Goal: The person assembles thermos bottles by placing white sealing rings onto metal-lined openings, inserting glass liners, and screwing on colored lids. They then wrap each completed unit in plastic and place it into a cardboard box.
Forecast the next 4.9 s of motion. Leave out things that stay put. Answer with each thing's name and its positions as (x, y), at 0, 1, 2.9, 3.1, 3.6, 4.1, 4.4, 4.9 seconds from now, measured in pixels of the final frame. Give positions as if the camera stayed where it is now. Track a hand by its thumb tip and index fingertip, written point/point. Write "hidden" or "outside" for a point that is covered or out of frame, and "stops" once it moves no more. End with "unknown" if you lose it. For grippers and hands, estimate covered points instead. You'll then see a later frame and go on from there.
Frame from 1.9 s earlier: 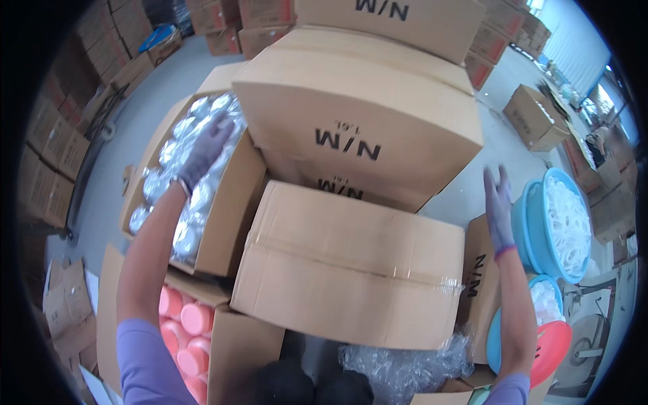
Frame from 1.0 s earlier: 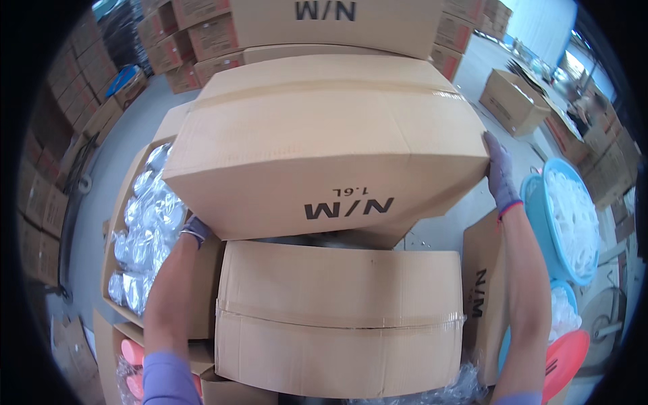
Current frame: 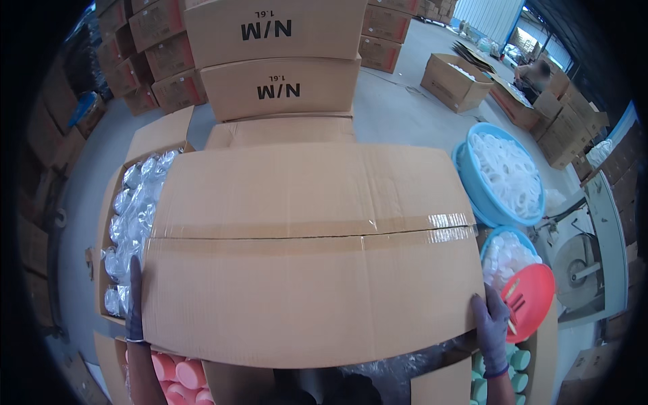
cardboard box of thermos liners: (309, 253) (309, 292) (306, 277) (317, 267) (306, 258) (279, 259) (302, 256) (305, 261)
left hand: (141, 280)/(133, 265) (292, 356)/(282, 340) (151, 313)/(152, 308) (167, 304)/(167, 297) (165, 306)/(163, 300) (139, 256)/(138, 246) (162, 296)/(160, 286) (152, 300)/(158, 287)
right hand: (477, 298)/(478, 283) (372, 362)/(369, 357) (462, 185)/(481, 165) (472, 231)/(494, 193) (453, 225)/(475, 208) (434, 270)/(456, 249) (451, 235)/(454, 229) (451, 217)/(455, 223)

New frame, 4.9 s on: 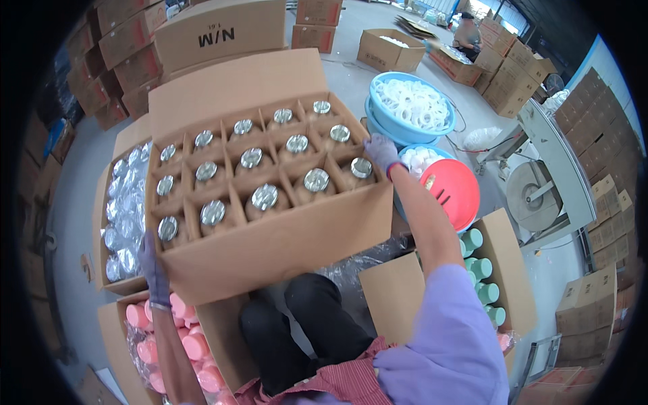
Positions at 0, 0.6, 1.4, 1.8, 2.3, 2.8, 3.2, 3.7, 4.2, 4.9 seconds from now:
bunch of white sealing rings: hidden hidden hidden (405, 102) (417, 89) (429, 86) (344, 95) (282, 145) (275, 153) (289, 155)
white sealing ring: hidden hidden hidden hidden hidden hidden hidden (207, 153) (204, 177) (202, 178)
left hand: (148, 235)/(152, 230) (139, 262)/(140, 259) (140, 215)/(129, 216) (140, 220)/(128, 216) (139, 224)/(127, 222) (144, 219)/(131, 215) (192, 161)/(188, 146) (212, 168)/(210, 167) (213, 198)/(211, 176) (201, 203)/(202, 184)
right hand: (362, 138)/(370, 145) (362, 164)/(369, 170) (393, 118)/(387, 104) (397, 120)/(393, 108) (410, 92)/(420, 88) (427, 85)/(432, 83) (355, 86)/(351, 80) (282, 148)/(282, 132) (278, 157)/(278, 146) (299, 147)/(296, 141)

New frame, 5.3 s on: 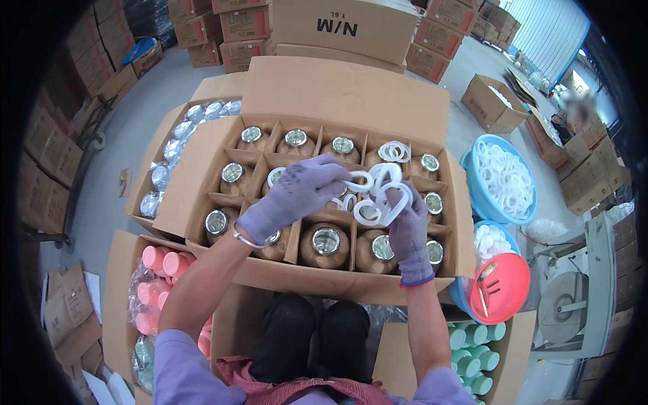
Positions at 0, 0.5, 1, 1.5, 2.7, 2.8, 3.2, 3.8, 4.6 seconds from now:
bunch of white sealing rings: (382, 195) (386, 198) (389, 199) (376, 198) (325, 246) (325, 252) (330, 277) (357, 311) (313, 352)
white sealing ring: (357, 181) (266, 234) stops
white sealing ring: hidden hidden hidden hidden hidden hidden (322, 261) (269, 243) (219, 223)
left hand: (339, 187)/(348, 175) (258, 252)/(265, 241) (262, 236)/(261, 226) (260, 230)/(261, 224) (289, 232)/(296, 209) (306, 238)/(312, 218) (313, 259)/(320, 247) outside (213, 228)/(206, 226)
right hand: (392, 193)/(388, 182) (396, 194)/(389, 184) (402, 197)/(397, 186) (379, 202)/(376, 184) (329, 251)/(324, 242) (327, 259)/(320, 249) (322, 286)/(317, 274) (338, 297)/(334, 298) (300, 361)/(290, 334)

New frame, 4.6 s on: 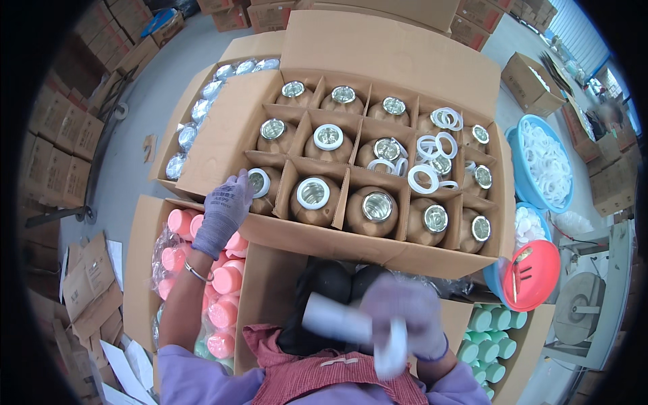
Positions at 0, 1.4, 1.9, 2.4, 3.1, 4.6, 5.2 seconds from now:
bunch of white sealing rings: (370, 332) (389, 260) (410, 270) hidden hidden hidden hidden
white sealing ring: hidden (386, 252) (393, 237) (379, 206) stops
white sealing ring: hidden (403, 278) (413, 274) (439, 258) (435, 217) (423, 216) (433, 219)
white sealing ring: (423, 179) (423, 179) (423, 179) (423, 179) (423, 179) (424, 179) (405, 157)
left hand: (250, 189)/(241, 186) (272, 134)/(276, 115) (383, 223)/(385, 218) (354, 220)/(369, 208) (363, 230)/(393, 206) (407, 197)/(410, 179) (390, 162)/(395, 161)
right hand: (354, 341)/(346, 311) (391, 253)/(382, 241) (402, 248)/(393, 239) (439, 253)/(446, 244) (439, 203)/(440, 200) (412, 233)/(418, 205) (486, 211)/(492, 209)

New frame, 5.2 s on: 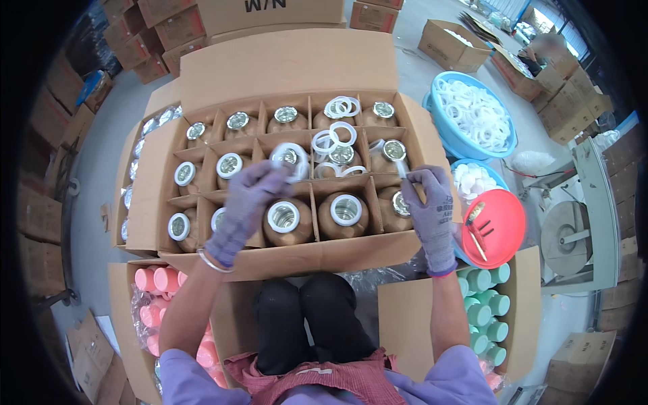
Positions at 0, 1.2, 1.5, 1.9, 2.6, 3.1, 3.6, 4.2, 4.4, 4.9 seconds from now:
white sealing ring: (402, 170) (403, 203) (404, 204) (401, 202) (407, 199) stops
white sealing ring: (290, 162) (206, 131) (198, 132) stops
white sealing ring: hidden hidden hidden hidden (295, 161) (240, 120) stops
white sealing ring: hidden hidden hidden hidden hidden (283, 184) (283, 184) (278, 179) (271, 178) (287, 116)
pair of white sealing rings: hidden hidden hidden (346, 138) (327, 143) (332, 141) (345, 137) (338, 146) (339, 145) (389, 127)
left hand: (280, 171)/(289, 168) (205, 132)/(210, 130) (192, 131)/(194, 136) (199, 138)/(193, 134) (301, 163)/(298, 161) (237, 131)/(237, 126) (259, 153)/(255, 145) (273, 176)/(282, 162) (266, 169)/(273, 162) (281, 129)/(283, 121)
right hand: (405, 184)/(410, 179) (394, 234)/(405, 197) (387, 242)/(403, 197) (383, 244)/(402, 196) (335, 165)/(330, 137) (329, 150)/(329, 138) (347, 128)/(347, 118) (337, 137)/(338, 127) (340, 136)/(341, 126) (389, 117)/(386, 112)

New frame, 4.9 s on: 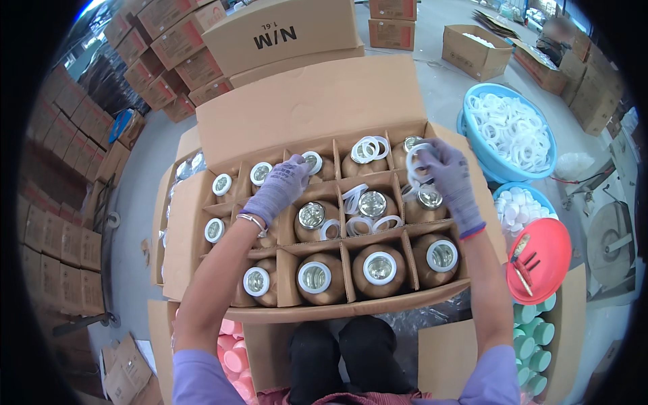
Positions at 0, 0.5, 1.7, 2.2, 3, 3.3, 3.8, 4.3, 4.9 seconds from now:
white sealing ring: (367, 150) (367, 150) (357, 151) (353, 154) (355, 155) stops
pair of white sealing rings: (418, 166) (401, 164) (393, 158) (385, 166) (414, 163) (413, 163) (415, 163) (419, 163) (439, 155)
left hand: (305, 178)/(306, 168) (326, 168)/(323, 147) (350, 145)/(347, 153) (347, 155)/(343, 154) (355, 156)/(357, 142) (355, 174)/(370, 147) (359, 174)/(374, 153) (372, 139)/(373, 124) (398, 146)/(393, 149)
right hand: (416, 156)/(413, 149) (402, 154)/(401, 146) (387, 152)/(382, 144) (383, 159)/(383, 151) (414, 151)/(421, 151) (412, 152)/(420, 151) (413, 152)/(421, 151) (414, 154)/(421, 152) (443, 139)/(441, 135)

